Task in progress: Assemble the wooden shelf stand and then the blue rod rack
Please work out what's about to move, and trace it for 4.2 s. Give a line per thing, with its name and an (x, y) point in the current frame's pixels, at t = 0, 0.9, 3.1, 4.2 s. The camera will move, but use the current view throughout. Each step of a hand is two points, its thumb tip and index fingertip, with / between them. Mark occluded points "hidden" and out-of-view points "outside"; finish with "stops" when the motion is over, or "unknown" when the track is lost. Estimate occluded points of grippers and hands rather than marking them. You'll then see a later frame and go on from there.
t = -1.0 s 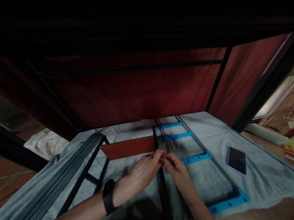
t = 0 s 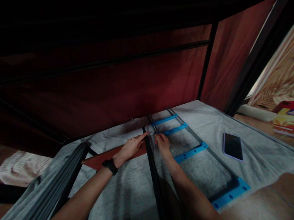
right hand: (156, 135)/(156, 139) (150, 136)/(149, 138) (149, 136)/(148, 137) (148, 136)/(148, 140)

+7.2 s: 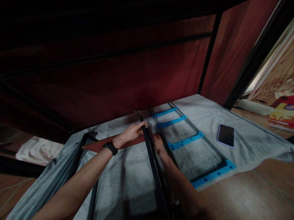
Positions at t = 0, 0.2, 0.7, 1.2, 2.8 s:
reddish-brown wooden shelf board: (115, 141) (114, 141) (114, 141) (111, 143) (110, 145)

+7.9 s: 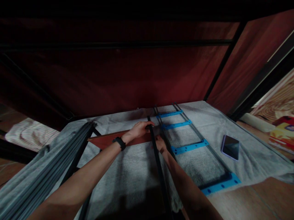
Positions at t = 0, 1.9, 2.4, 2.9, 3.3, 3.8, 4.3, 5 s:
left hand: (150, 132)/(155, 127) (150, 132)/(154, 128) (151, 132)/(155, 127) (151, 132)/(155, 121) (140, 132)/(140, 128) (140, 133)/(138, 133) stops

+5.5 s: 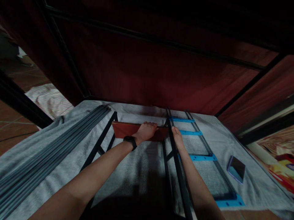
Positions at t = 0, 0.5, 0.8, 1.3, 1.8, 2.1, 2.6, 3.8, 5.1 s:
black metal side frame: (99, 153) (99, 153) (99, 153) (99, 153) (96, 160) (96, 160) (96, 161) (98, 159) (98, 156)
left hand: (158, 129)/(155, 128) (157, 129)/(155, 129) (157, 129)/(155, 129) (131, 117)/(134, 111) (121, 124)/(124, 123) (121, 124)/(123, 125) (123, 125)/(123, 127) stops

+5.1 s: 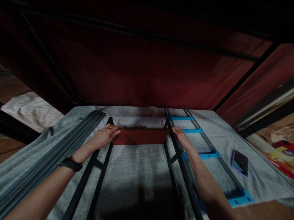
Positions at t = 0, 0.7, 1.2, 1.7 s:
black metal side frame: (95, 171) (94, 173) (91, 178) (92, 180)
left hand: (121, 131)/(120, 132) (120, 131)/(121, 131) (120, 131)/(122, 128) (104, 129)/(105, 136)

